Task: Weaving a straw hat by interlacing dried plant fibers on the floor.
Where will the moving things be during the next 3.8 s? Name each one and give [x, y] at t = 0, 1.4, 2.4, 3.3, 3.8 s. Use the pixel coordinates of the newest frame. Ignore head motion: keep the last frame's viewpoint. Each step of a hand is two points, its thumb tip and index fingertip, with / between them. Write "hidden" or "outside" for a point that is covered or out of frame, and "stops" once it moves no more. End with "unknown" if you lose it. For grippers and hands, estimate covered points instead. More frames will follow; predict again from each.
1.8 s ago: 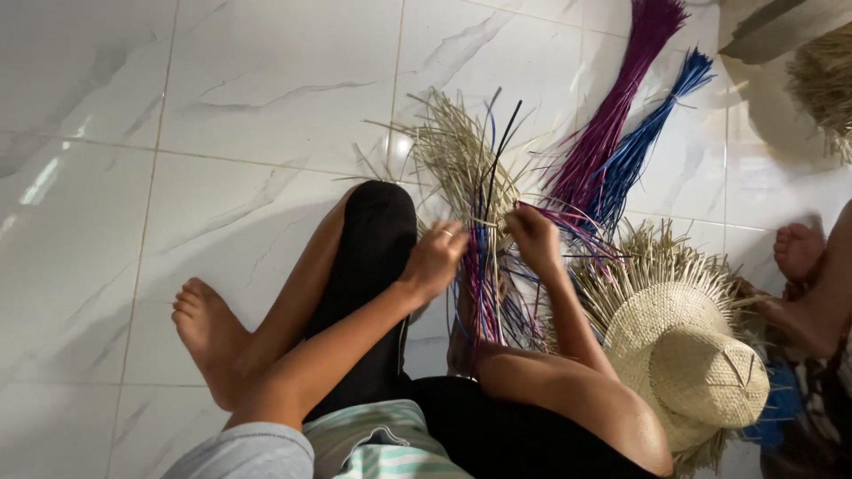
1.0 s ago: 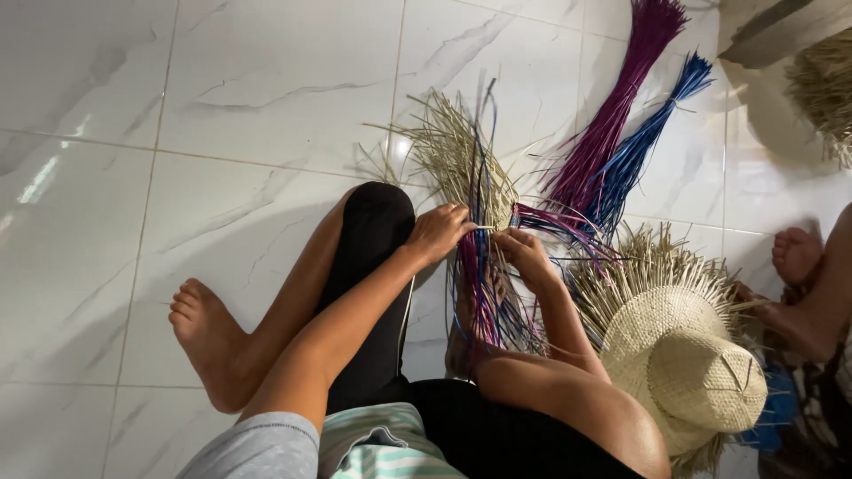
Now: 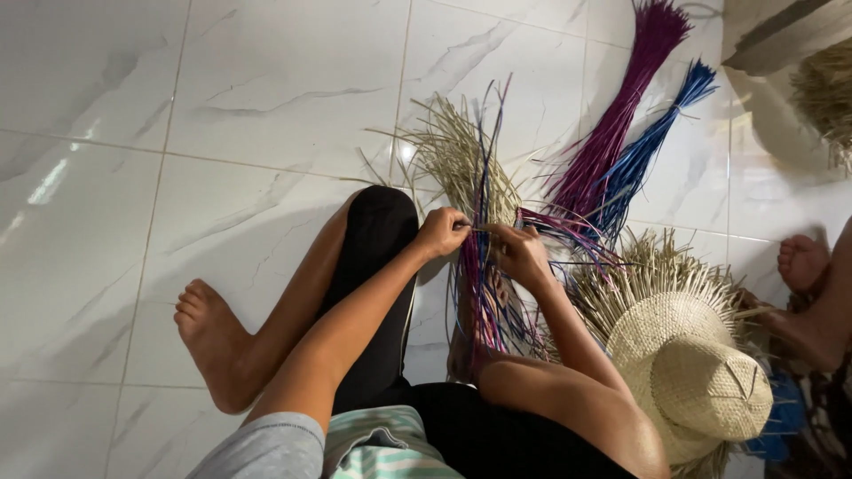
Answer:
left hand: [469, 230]/[471, 225] [476, 226]/[478, 223] [485, 231]/[485, 227] stops
right hand: [489, 244]/[484, 226] [482, 223]/[496, 220] [486, 231]/[492, 228] [489, 229]/[495, 231] [491, 222]/[497, 220]

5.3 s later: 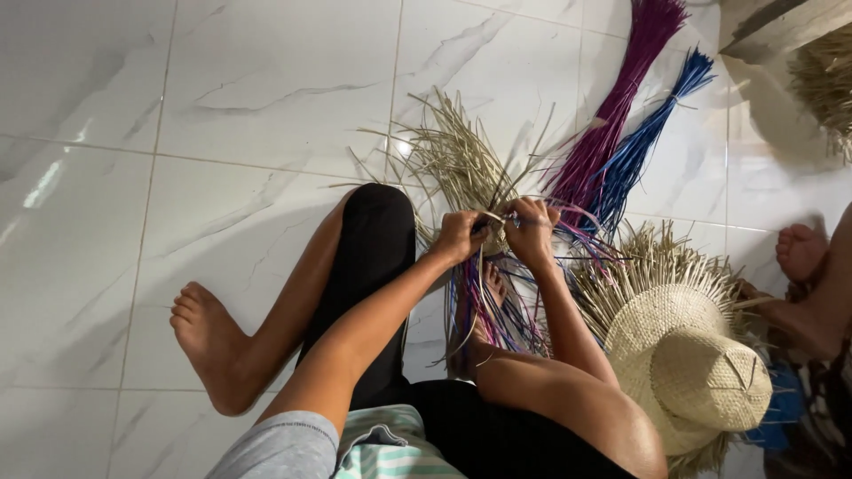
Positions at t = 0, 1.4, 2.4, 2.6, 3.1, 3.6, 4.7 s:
partly woven straw hat with purple and blue strands: [490, 218] [510, 232] [538, 250] [538, 250] [517, 242] [518, 238] [565, 248]
left hand: [492, 232]/[487, 232] [522, 241]/[497, 244] [517, 206]/[477, 254] [505, 243]/[467, 296] [504, 116]/[481, 154] [486, 225]/[481, 228] [528, 249]/[499, 209]
right hand: [504, 220]/[506, 215] [564, 335]/[559, 327] [642, 350]/[642, 344] [543, 301]/[570, 290] [473, 294]/[489, 280] [450, 293]/[494, 271] [651, 274]/[654, 271]

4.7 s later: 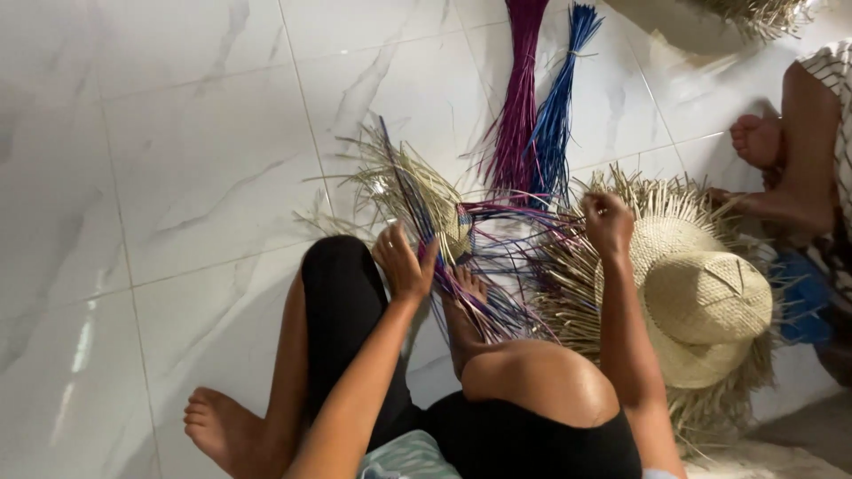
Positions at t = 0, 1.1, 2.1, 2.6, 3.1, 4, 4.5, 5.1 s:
partly woven straw hat with purple and blue strands: [443, 232] [457, 245] [448, 247] [439, 244] stops
single blue straw strand: hidden [458, 277] [434, 290] [441, 274] [451, 249] [433, 250] [424, 251] [435, 224]
left hand: [443, 239]/[403, 219] [462, 285]/[456, 277] [425, 316]/[428, 312] [154, 347]/[143, 340] [450, 294]/[454, 287] [396, 315]/[402, 325] [413, 257]/[410, 254] [308, 258]/[313, 258]
right hand: [583, 201]/[585, 197] [455, 289]/[456, 284] [466, 255]/[470, 252] [585, 197]/[594, 200] [458, 200]/[443, 194] [513, 176]/[518, 167] [429, 253]/[436, 254] [576, 199]/[576, 208]

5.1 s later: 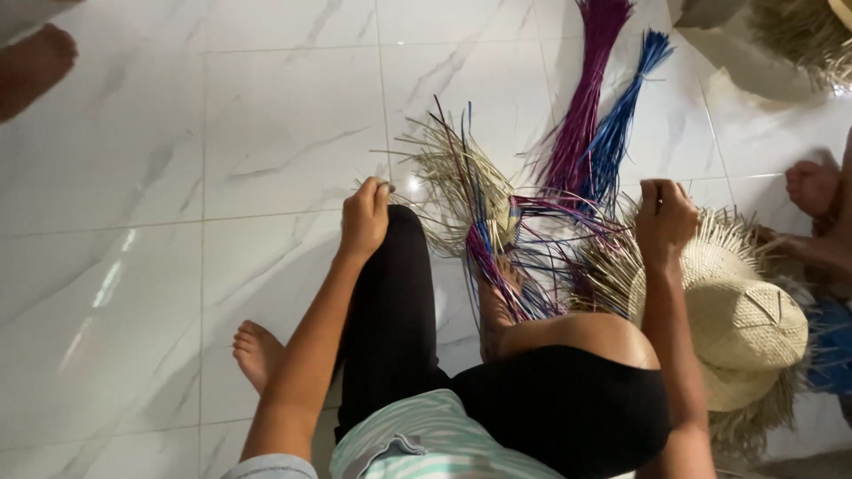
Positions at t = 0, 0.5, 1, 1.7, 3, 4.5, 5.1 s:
partly woven straw hat with purple and blue strands: [490, 217] [490, 217] [490, 217] [487, 189] [500, 195] stops
single blue straw strand: [507, 180] [515, 167] [499, 203] [483, 195] hidden hidden hidden
left hand: [386, 189]/[389, 192] [496, 219]/[501, 222] [439, 210]/[437, 207] [467, 206]/[461, 186] [491, 204]/[490, 206] [491, 196]/[489, 198] [490, 201]/[482, 205]
right hand: [650, 179]/[648, 191] [499, 209]/[500, 206] [551, 193]/[555, 193] [497, 198]/[498, 195] [500, 184]/[495, 181] [508, 203]/[510, 212] [505, 213]/[500, 209]

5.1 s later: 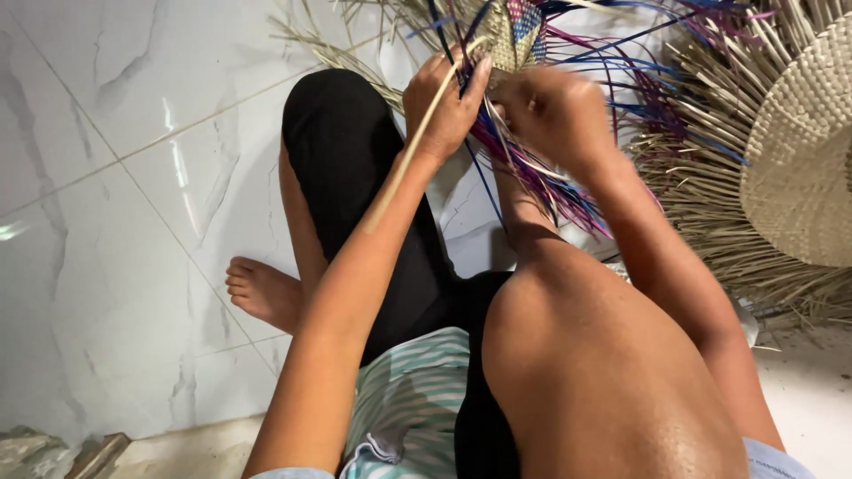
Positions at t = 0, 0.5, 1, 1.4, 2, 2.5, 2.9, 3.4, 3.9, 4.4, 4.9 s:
partly woven straw hat with purple and blue strands: [498, 43] [493, 46] [478, 40] [489, 34] [487, 40] [486, 41] [484, 41] [487, 34] [482, 39] [468, 48] [453, 64]
left hand: [485, 61]/[474, 66] [491, 73]/[485, 76] [470, 52]/[466, 57] [467, 48]/[467, 59] [470, 52]/[469, 52] [475, 51]/[469, 62] [468, 50]/[467, 58] [481, 48]/[470, 69] [485, 64]/[452, 61] [458, 38]/[453, 53] [428, 79]/[427, 85]
right hand: [512, 89]/[503, 82] [462, 15]/[465, 6] unknown

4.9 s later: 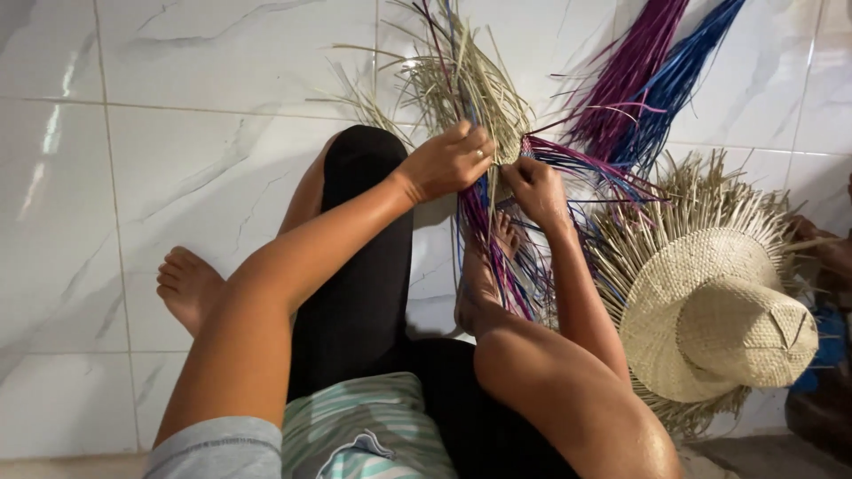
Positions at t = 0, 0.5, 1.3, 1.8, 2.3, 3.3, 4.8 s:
partly woven straw hat with purple and blue strands: [495, 153] [480, 162] [477, 159] [480, 157] [484, 166] stops
left hand: [490, 151]/[482, 155] [454, 175]/[456, 171] [465, 172]/[463, 167] [470, 171]/[470, 165] [475, 172]/[476, 167] [469, 174]/[471, 173] [478, 175]/[477, 169]
right hand: [504, 172]/[509, 181] [482, 172]/[490, 165] [484, 171]/[492, 168] [489, 177]/[495, 174] [489, 191]/[480, 164] [464, 173]/[488, 170] [472, 176]/[491, 175]

